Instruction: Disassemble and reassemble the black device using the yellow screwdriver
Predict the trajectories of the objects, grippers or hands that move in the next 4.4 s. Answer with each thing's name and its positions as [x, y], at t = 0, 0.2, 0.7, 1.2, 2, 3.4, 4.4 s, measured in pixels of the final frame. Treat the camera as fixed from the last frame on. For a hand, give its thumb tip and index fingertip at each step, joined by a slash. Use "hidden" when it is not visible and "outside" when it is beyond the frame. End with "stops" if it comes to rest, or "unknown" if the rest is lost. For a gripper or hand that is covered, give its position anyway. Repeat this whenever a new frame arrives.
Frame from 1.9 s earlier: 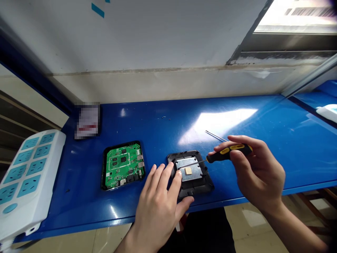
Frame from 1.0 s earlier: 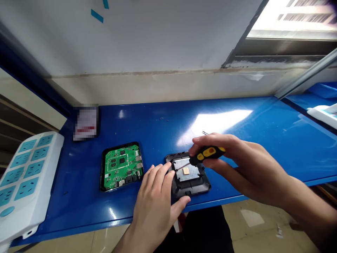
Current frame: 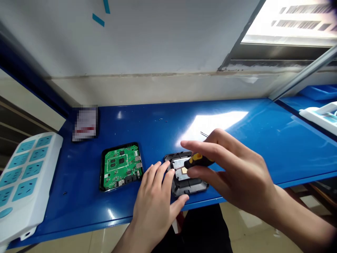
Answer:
yellow and black screwdriver: [194, 161] [192, 154] [193, 155] [193, 157] [195, 157] [194, 161] [193, 157]
left hand: [179, 190]/[175, 170] [179, 190]/[176, 171] [179, 190]/[175, 171] [178, 189]/[174, 171] [179, 190]/[175, 178] stops
right hand: [192, 162]/[183, 140] [199, 157]/[180, 131] [192, 162]/[180, 132] [189, 167]/[179, 140] [196, 164]/[184, 129] [197, 170]/[181, 138] [189, 163]/[182, 151]

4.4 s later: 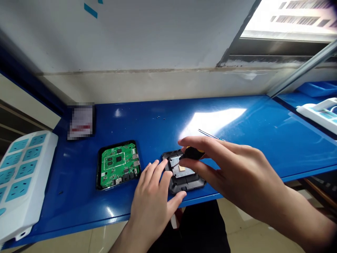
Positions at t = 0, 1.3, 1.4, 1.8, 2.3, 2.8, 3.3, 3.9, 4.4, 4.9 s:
yellow and black screwdriver: [190, 154] [191, 154] [190, 150] [190, 148] [195, 149] [200, 151] [187, 157] [232, 143] [258, 148] [246, 150]
black cover with metal plate: [183, 172] [182, 173] [182, 173] [180, 173] [181, 173] [183, 176] [179, 179] [183, 170] [214, 164] [204, 164]
left hand: [176, 187]/[172, 177] [177, 187]/[173, 167] [176, 188]/[172, 168] [174, 186]/[172, 167] [175, 186]/[172, 167] [174, 187]/[172, 169] [174, 186]/[173, 167] [176, 186]/[173, 167] [216, 185]/[201, 158] [108, 179]/[100, 148]
right hand: [186, 160]/[178, 149] [177, 158]/[181, 149] [174, 156]/[181, 147] [166, 153]/[187, 151] [181, 153]/[175, 135] [169, 162]/[188, 151] [164, 161]/[179, 162] [207, 141]/[208, 139] [285, 139]/[269, 144] [243, 151]/[244, 153]

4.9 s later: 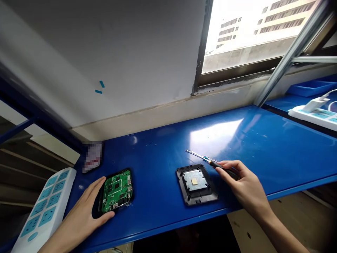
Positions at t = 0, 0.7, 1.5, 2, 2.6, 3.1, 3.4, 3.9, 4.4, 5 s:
green circuit board: [117, 191] [158, 187] [161, 185] [161, 185] [159, 184] [159, 182] [159, 181] [158, 182] [157, 184] [152, 177]
black device case shell: [116, 193] [158, 189] [159, 186] [158, 187] [155, 188] [138, 192] stops
left hand: [109, 205]/[104, 177] [157, 206]/[146, 167] [158, 207]/[150, 167] [159, 208]/[151, 167] [157, 208]/[150, 168] [158, 206]/[148, 163] [157, 204]/[147, 161] [152, 202]/[146, 164] [150, 202]/[143, 163] [142, 199]/[134, 152]
right hand: [216, 167]/[223, 169] [207, 173]/[208, 168] [183, 201]/[173, 182] [184, 201]/[174, 183] [177, 199]/[172, 179] [174, 183]/[166, 164] [172, 182]/[165, 161] [175, 213]/[168, 156] [178, 199]/[166, 158] [177, 208]/[168, 147]

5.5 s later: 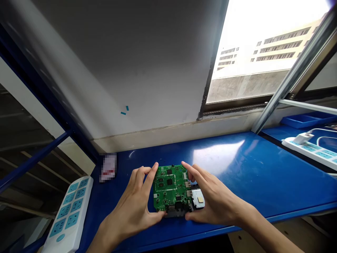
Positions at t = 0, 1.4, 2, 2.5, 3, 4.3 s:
green circuit board: [172, 189] [175, 194] [178, 189] [174, 194] [176, 195] [171, 199]
right hand: [189, 214]/[181, 163] [183, 220]/[172, 167] [185, 205]/[178, 161] [195, 213]/[182, 169] [196, 214]/[188, 169] [192, 213]/[182, 180]

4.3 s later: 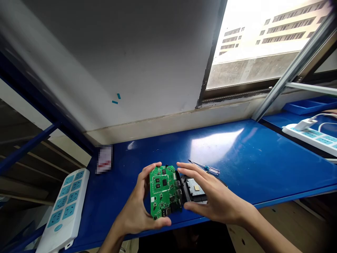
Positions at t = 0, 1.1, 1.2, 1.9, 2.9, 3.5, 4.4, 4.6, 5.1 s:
green circuit board: [165, 190] [167, 186] [168, 180] [169, 181] [169, 188] [169, 188] [168, 190] [169, 190] [165, 192]
black device case shell: [161, 197] [161, 197] [161, 197] [164, 195] [163, 191] [164, 191] [166, 190] [167, 190] [164, 193]
left hand: [173, 224]/[156, 166] [164, 210]/[148, 158] [165, 201]/[148, 158] [162, 209]/[156, 170] [163, 211]/[159, 171] [162, 210]/[160, 172] [163, 212]/[161, 182] [162, 211]/[161, 180] [156, 212]/[155, 174]
right hand: [188, 202]/[178, 170] [182, 197]/[176, 165] [181, 190]/[177, 163] [186, 187]/[178, 164] [187, 193]/[176, 170] [186, 193]/[176, 170] [184, 195]/[173, 173] [184, 195]/[172, 174] [200, 206]/[189, 168]

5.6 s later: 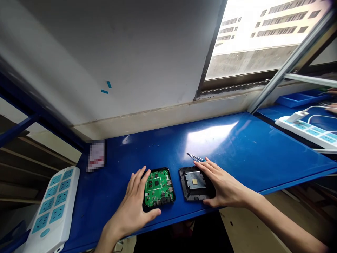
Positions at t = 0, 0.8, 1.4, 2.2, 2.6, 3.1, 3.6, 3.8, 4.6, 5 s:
black cover with metal plate: [196, 183] [179, 189] [167, 190] [161, 187] [157, 191] [159, 189] [155, 184] [154, 184] [154, 186] [153, 186]
green circuit board: [158, 188] [145, 178] [145, 178] [145, 178] [145, 178] [145, 178] hidden hidden hidden hidden
black device case shell: [158, 189] [157, 200] [157, 200] [157, 200] [157, 200] [157, 200] [157, 200] [157, 200] [156, 195] [156, 195]
left hand: [157, 210]/[151, 171] [168, 206]/[174, 169] [160, 208]/[165, 171] [166, 206]/[158, 158] [160, 219]/[145, 164] [151, 212]/[151, 170] [148, 205]/[148, 167] [148, 205]/[148, 168] [149, 209]/[147, 171] [149, 206]/[148, 172]
right hand: [207, 198]/[194, 162] [189, 203]/[178, 164] [184, 204]/[172, 165] [171, 214]/[174, 159] [171, 215]/[167, 160] [178, 206]/[168, 161] [173, 202]/[161, 159] [172, 202]/[159, 161] [173, 206]/[160, 164] [173, 207]/[161, 163]

